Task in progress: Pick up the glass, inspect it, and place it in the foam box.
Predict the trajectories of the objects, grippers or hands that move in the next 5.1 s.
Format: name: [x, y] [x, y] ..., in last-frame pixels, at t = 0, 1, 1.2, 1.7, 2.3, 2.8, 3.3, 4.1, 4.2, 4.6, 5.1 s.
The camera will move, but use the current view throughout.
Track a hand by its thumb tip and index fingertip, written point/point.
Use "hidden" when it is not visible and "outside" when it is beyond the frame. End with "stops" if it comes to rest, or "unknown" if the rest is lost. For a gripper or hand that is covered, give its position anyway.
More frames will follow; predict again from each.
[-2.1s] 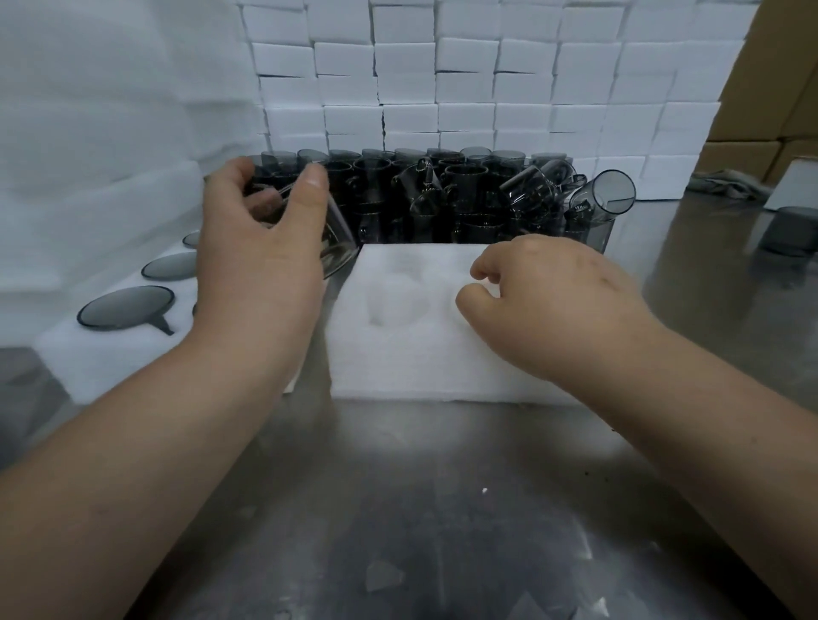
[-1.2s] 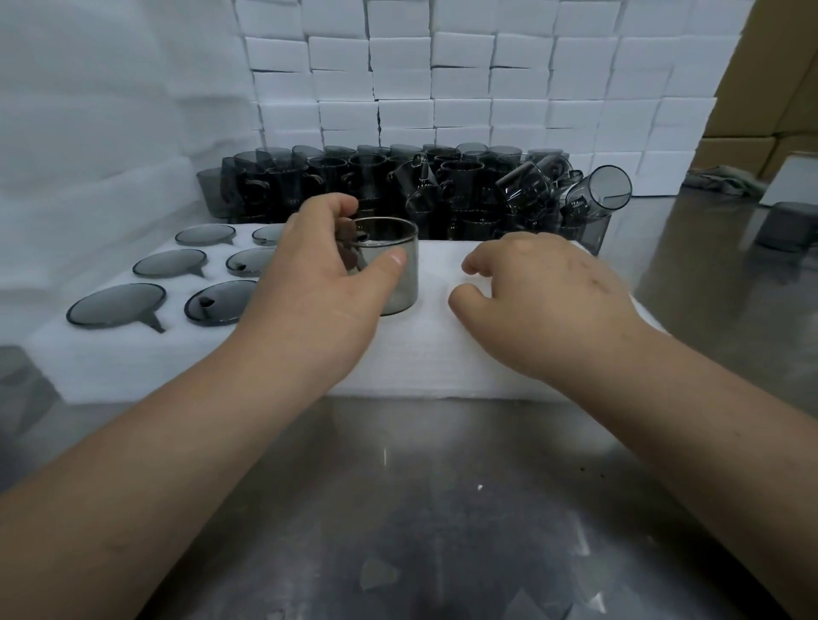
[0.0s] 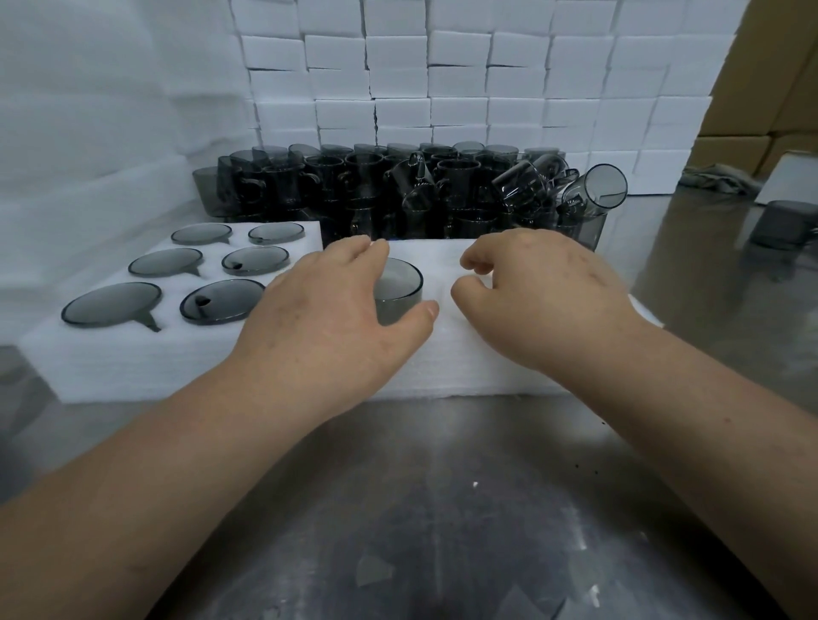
smoky glass mug: [391, 289] [409, 299] stops
smoky glass mug: [594, 190] [594, 190] [594, 190] [594, 190] [574, 187] [572, 184] [530, 97] [410, 205] [418, 214] [430, 218] [430, 215]
left hand: [440, 299]/[396, 224] [453, 332]/[423, 264] [456, 331]/[425, 275] [459, 331]/[424, 243] [457, 333]/[427, 267] [456, 333]/[423, 275] [448, 282]/[412, 203] [447, 265]/[379, 147] [453, 279]/[389, 163] [454, 273]/[413, 181] [449, 280]/[403, 171]
right hand: [463, 261]/[462, 257] [464, 262]/[463, 259] [463, 257]/[462, 255] [577, 99]/[561, 93] [585, 207]/[585, 194] [593, 198]/[579, 190] [581, 126]/[539, 75] [481, 246]/[491, 163] [458, 256]/[466, 187] [468, 248]/[470, 184] [492, 235]/[506, 145]

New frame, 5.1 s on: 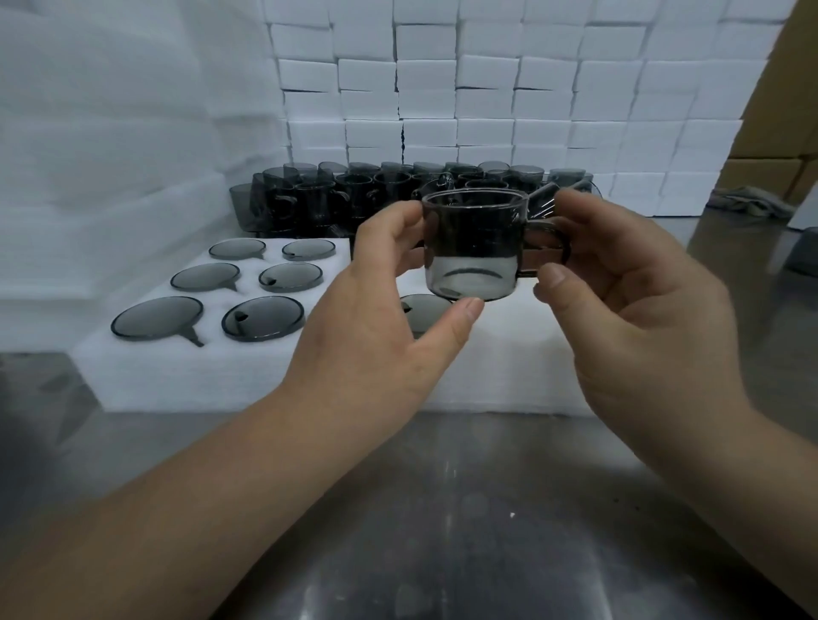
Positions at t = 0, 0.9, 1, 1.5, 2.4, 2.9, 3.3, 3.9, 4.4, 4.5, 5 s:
smoky glass mug: [474, 243] [426, 239] [425, 240] [456, 236] [511, 241] [493, 245] [480, 240] [482, 224] [523, 236] [521, 235] [497, 249]
left hand: [490, 307]/[451, 200] [498, 290]/[452, 208] [496, 289]/[453, 211] [490, 288]/[414, 166] [518, 313]/[481, 179] [480, 253]/[480, 234] [434, 222]/[459, 253] [493, 277]/[460, 210] [506, 306]/[472, 163] [503, 306]/[465, 168] [517, 323]/[483, 156]
right hand: [536, 265]/[559, 180] [489, 357]/[469, 218] [487, 358]/[461, 223] [502, 309]/[527, 187] [486, 309]/[547, 166] [473, 319]/[540, 169] [473, 326]/[538, 177] [561, 221]/[531, 218] [581, 203]/[474, 239] [568, 203]/[481, 239] [511, 284]/[508, 231]

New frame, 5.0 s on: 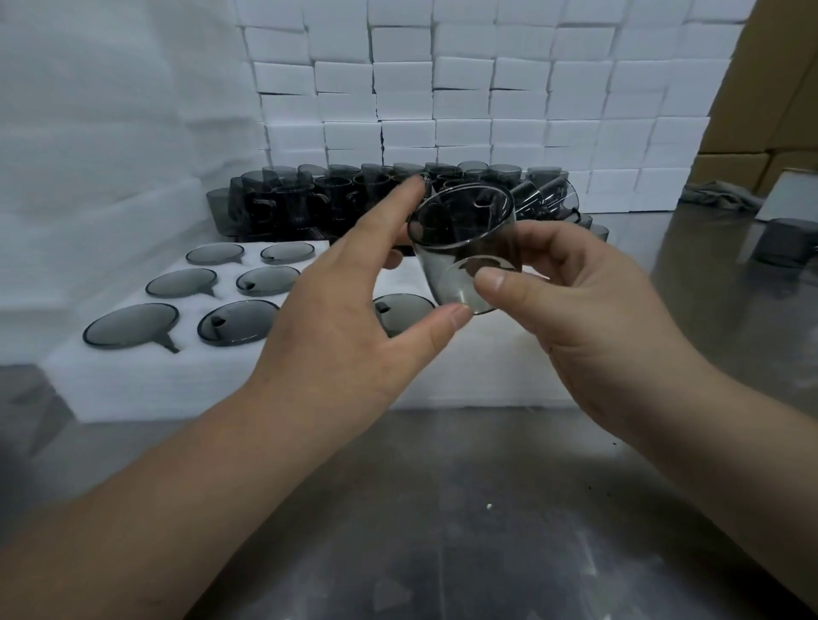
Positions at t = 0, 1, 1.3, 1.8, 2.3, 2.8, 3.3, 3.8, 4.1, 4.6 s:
smoky glass mug: [465, 247] [449, 266] [466, 271] [553, 232] [499, 273] [497, 282] [496, 295] [497, 296] [496, 298] [491, 301]
left hand: [485, 318]/[443, 156] [464, 308]/[430, 233] [470, 312]/[435, 221] [432, 305]/[405, 264] [425, 307]/[419, 315] [428, 309]/[426, 304] [429, 307]/[423, 307] [428, 307]/[417, 311] [425, 307]/[435, 310] [424, 308]/[426, 324]
right hand: [479, 281]/[477, 229] [482, 260]/[485, 151] [433, 318]/[443, 218] [542, 214]/[587, 239] [484, 282]/[497, 208] [497, 286]/[476, 239] [488, 304]/[451, 267] [492, 308]/[443, 255] [487, 307]/[438, 256] [467, 304]/[436, 265]

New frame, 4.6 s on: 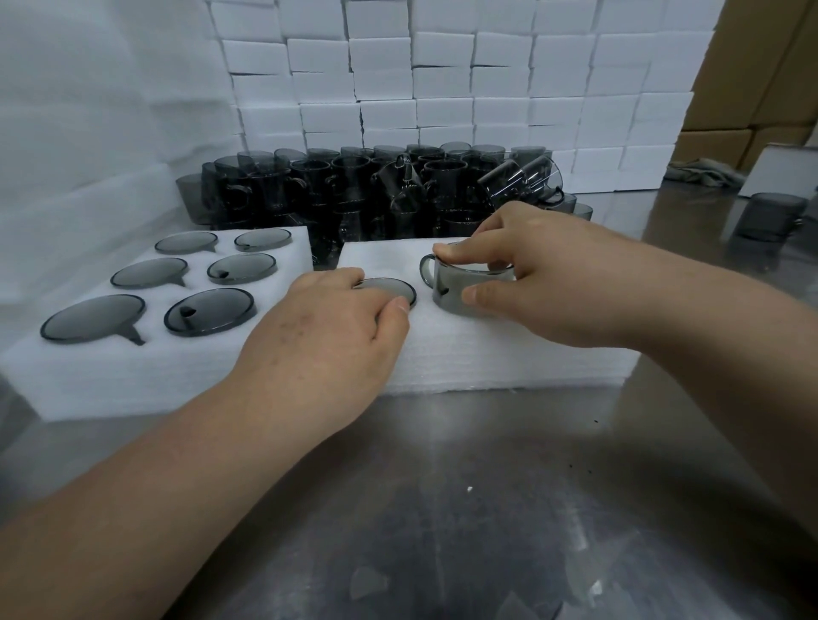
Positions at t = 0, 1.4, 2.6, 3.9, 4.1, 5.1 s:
smoky glass mug: [470, 281] [466, 289] [456, 298] [479, 304] [483, 298] [451, 278]
white foam tray with six holes: [470, 317] [470, 317] [470, 317] [482, 258] [485, 257] [454, 301]
left hand: [402, 290]/[406, 308] [412, 292]/[401, 229] [427, 312]/[416, 276] [424, 396]/[398, 338] [429, 388]/[400, 335] [416, 312]/[410, 277]
right hand: [447, 285]/[415, 246] [466, 287]/[427, 221] [442, 371]/[400, 276] [482, 273]/[480, 234] [485, 261]/[475, 224] [441, 327]/[423, 266]

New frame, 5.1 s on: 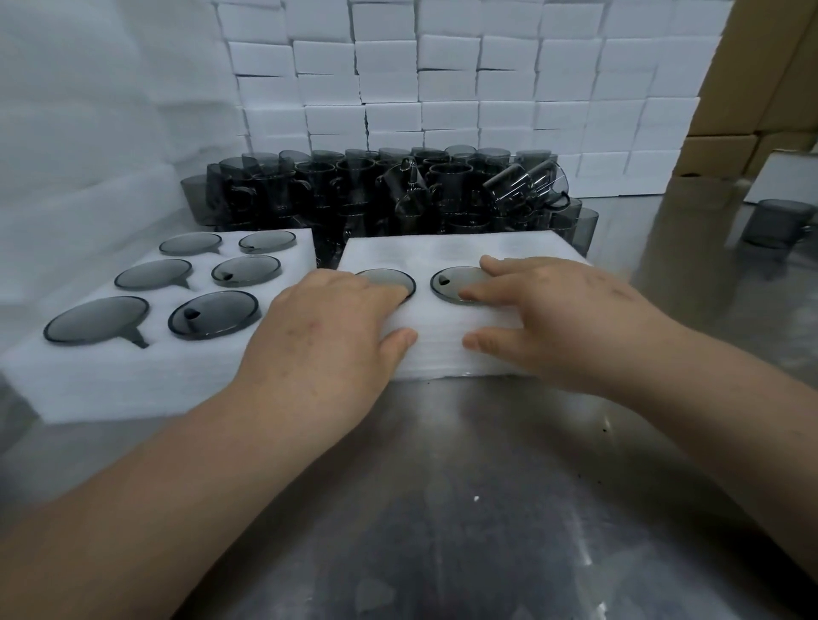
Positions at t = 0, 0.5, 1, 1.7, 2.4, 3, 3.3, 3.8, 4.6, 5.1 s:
smoky glass mug: [511, 188] [511, 188] [511, 188] [492, 170] [401, 259] [413, 264] [397, 252] [411, 242] [446, 237] [441, 244]
left hand: [422, 317]/[416, 281] [423, 329]/[430, 250] [418, 325]/[431, 253] [432, 334]/[431, 254] [409, 249]/[376, 173] [474, 317]/[391, 173] [451, 296]/[375, 172] [422, 226]/[393, 177] [422, 267]/[403, 182] [470, 295]/[434, 195]
right hand: [447, 333]/[429, 270] [445, 323]/[424, 268] [505, 169]/[500, 160] [496, 180]/[487, 175] [427, 306]/[433, 167] [445, 293]/[458, 193] [431, 322]/[460, 182] [437, 335]/[468, 171] [466, 287]/[492, 159] [449, 292]/[498, 145]

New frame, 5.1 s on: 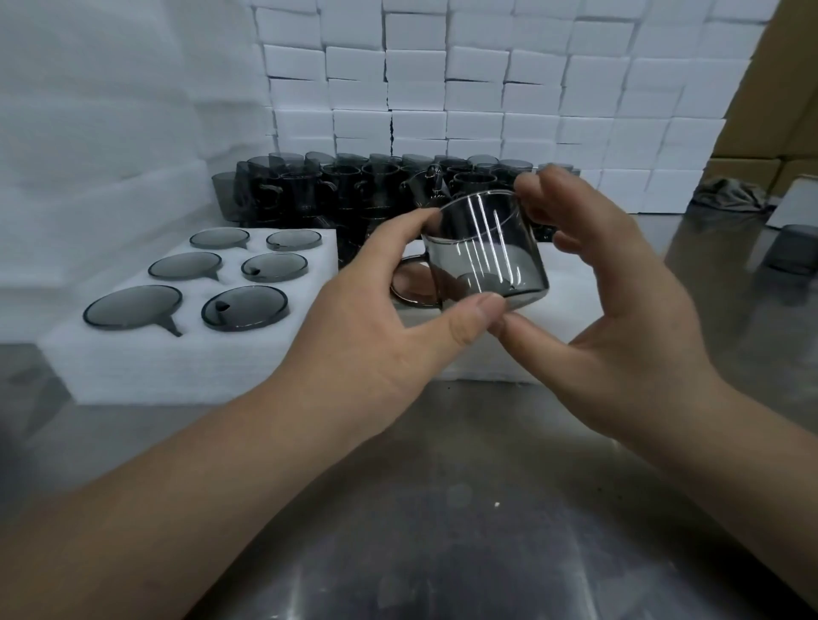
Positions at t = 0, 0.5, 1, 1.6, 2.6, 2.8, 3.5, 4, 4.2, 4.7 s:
smoky glass mug: [486, 252] [480, 267] [479, 255] [459, 233] [504, 229] [506, 226] [439, 241] [476, 267] [484, 278] [650, 192]
left hand: [509, 303]/[473, 204] [475, 258]/[458, 231] [510, 306]/[476, 208] [491, 292]/[431, 180] [491, 293]/[436, 179] [463, 273]/[460, 194] [491, 264]/[442, 199] [521, 328]/[458, 227] [509, 334]/[465, 233] [453, 348]/[437, 266]
right hand: [483, 299]/[541, 159] [482, 310]/[515, 178] [490, 296]/[493, 223] [567, 231]/[526, 294] [534, 255]/[520, 199] [523, 272]/[534, 187] [504, 290]/[533, 194] [494, 287]/[520, 168] [461, 320]/[489, 194] [688, 171]/[697, 141]

